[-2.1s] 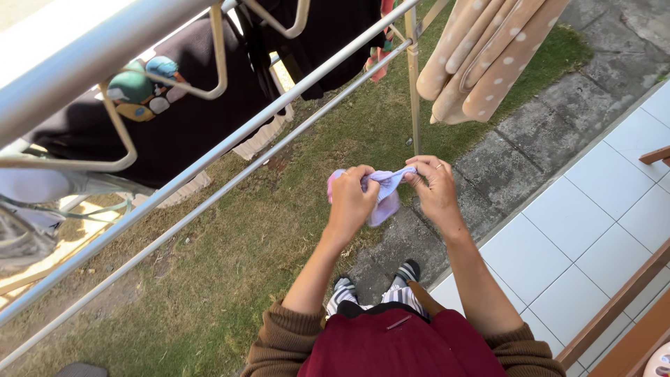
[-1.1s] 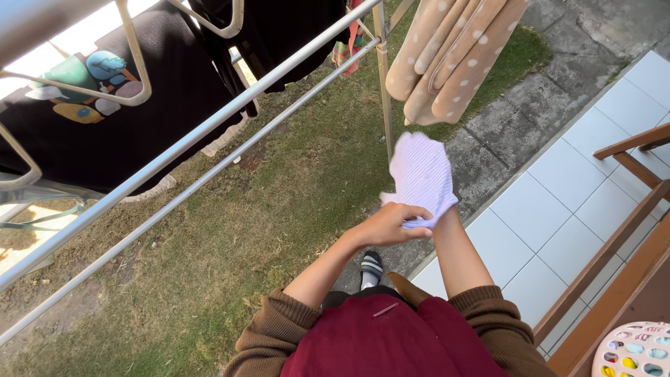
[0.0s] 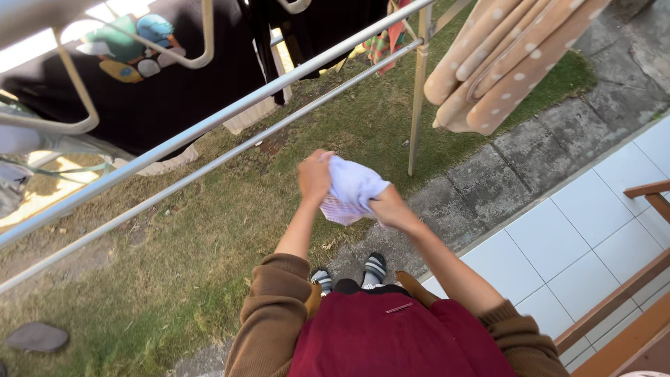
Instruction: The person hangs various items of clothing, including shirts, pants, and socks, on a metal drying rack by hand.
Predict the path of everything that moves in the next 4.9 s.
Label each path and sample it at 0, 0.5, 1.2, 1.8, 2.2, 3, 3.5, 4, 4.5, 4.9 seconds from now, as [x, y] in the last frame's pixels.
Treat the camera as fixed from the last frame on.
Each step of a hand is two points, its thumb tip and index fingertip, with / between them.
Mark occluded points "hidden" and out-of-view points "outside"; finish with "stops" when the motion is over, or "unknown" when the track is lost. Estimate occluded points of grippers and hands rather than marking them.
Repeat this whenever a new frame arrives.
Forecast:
lavender striped baby pants: [351, 191] [328, 201] [361, 185] [346, 178] [364, 182] [335, 166] [366, 162] [343, 124] [308, 98] outside
left hand: [328, 152]/[332, 153] [364, 191]/[362, 178] [332, 177]/[339, 171] [401, 206]/[392, 207] [358, 165]/[343, 167] [342, 145]/[353, 155] [317, 151]/[329, 135] [305, 113]/[285, 109] [249, 76]/[259, 22] outside
right hand: [362, 206]/[353, 200] [374, 217]/[377, 180] [393, 161]/[393, 158] [337, 176]/[326, 174] [331, 178]/[321, 172] [355, 162]/[355, 131] [376, 131]/[365, 108] [379, 90]/[385, 81] [363, 51]/[349, 20] outside

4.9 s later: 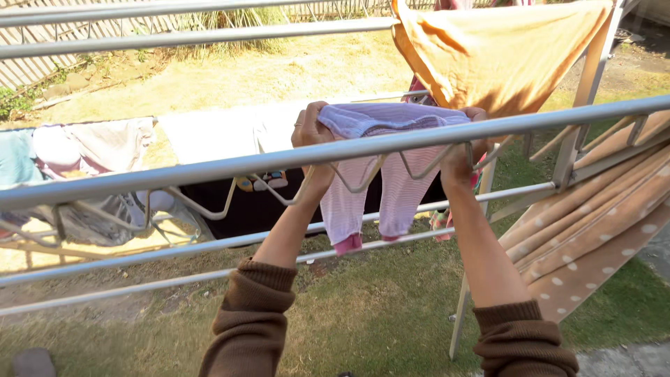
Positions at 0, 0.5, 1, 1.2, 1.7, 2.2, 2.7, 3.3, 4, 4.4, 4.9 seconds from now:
lavender striped baby pants: [382, 157] [414, 39] [402, 69] [398, 65] [378, 62] hidden hidden hidden hidden hidden hidden
left hand: [326, 117]/[326, 110] [333, 3]/outside outside outside [468, 210]/[470, 198] outside outside outside outside outside outside
right hand: [457, 114]/[460, 115] outside outside outside/[463, 3] [480, 202]/[480, 196] outside outside unknown

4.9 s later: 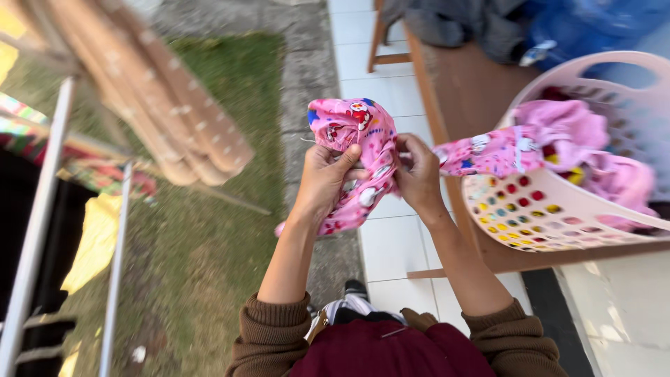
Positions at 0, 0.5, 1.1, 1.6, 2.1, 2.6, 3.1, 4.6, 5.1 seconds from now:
pink cartoon-print baby pants: [361, 157] [313, 208] [289, 197] [321, 192] [319, 189] [297, 222] [255, 231] [244, 277] [245, 233]
left hand: [358, 146]/[361, 141] [314, 184]/[313, 175] [317, 180]/[311, 179] [371, 225]/[369, 214] [363, 229]/[361, 214] [261, 188]/[262, 189] [187, 236]/[196, 244] [242, 237]/[248, 240] [286, 231]/[285, 232]
right hand: [392, 149]/[390, 142] [311, 181]/[323, 166] [310, 182]/[303, 182] [329, 169]/[318, 169] [325, 179]/[315, 177] [282, 225]/[275, 210] [384, 151]/[396, 141] [273, 233]/[262, 241] [254, 217]/[244, 226]

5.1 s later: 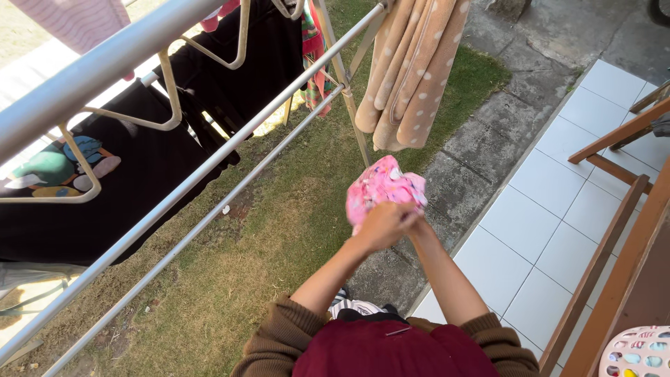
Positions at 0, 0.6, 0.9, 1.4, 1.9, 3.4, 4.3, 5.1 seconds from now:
pink cartoon-print baby pants: [385, 191] [396, 216] [394, 208] [395, 224] [347, 215] [218, 300] [228, 282] [120, 185]
left hand: [419, 216]/[415, 216] [404, 204]/[381, 190] [402, 210]/[393, 207] [386, 195]/[375, 196] [260, 192]/[268, 206] [177, 298]/[185, 281] [147, 300]/[155, 287] outside
right hand: [394, 185]/[382, 185] [384, 184]/[371, 182] [387, 186]/[373, 183] [379, 204]/[366, 199] [495, 190]/[503, 187] [266, 287]/[263, 282] [232, 232]/[240, 215] [137, 111]/[131, 101]

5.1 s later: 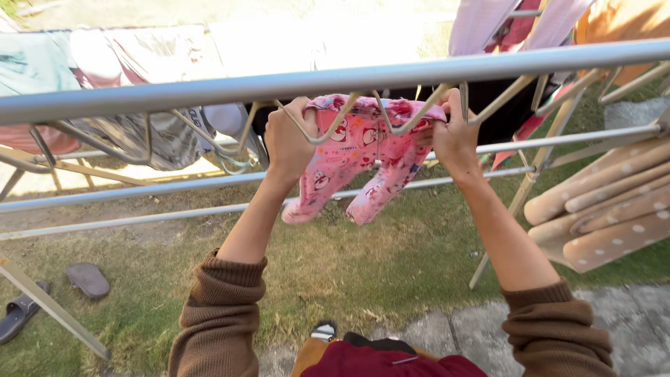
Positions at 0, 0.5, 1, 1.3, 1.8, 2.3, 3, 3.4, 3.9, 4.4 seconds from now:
pink cartoon-print baby pants: [364, 147] [380, 26] outside outside outside outside [451, 3] stops
left hand: [311, 107]/[307, 105] outside outside outside outside outside [561, 270]/[567, 265] outside outside outside
right hand: [432, 113]/[434, 105] outside outside outside outside outside [574, 312]/[579, 306] outside outside outside

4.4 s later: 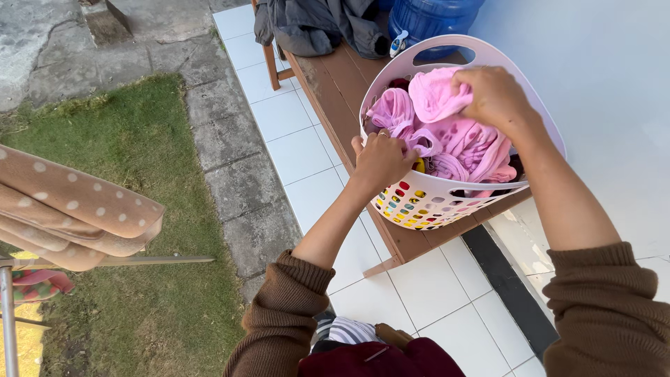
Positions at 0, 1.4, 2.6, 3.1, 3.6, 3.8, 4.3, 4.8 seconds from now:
large pink printed cloth: [461, 120] [523, 92] [239, 246] outside outside outside outside hidden
left hand: [418, 151]/[401, 156] [475, 156]/[454, 69] [236, 303]/[220, 207] [69, 368]/[89, 372] outside outside outside unknown
right hand: [460, 114]/[457, 94] [587, 17]/[610, 23] [290, 149]/[266, 136] [187, 321]/[145, 306] [173, 296]/[172, 290] [143, 318]/[122, 337] outside unknown

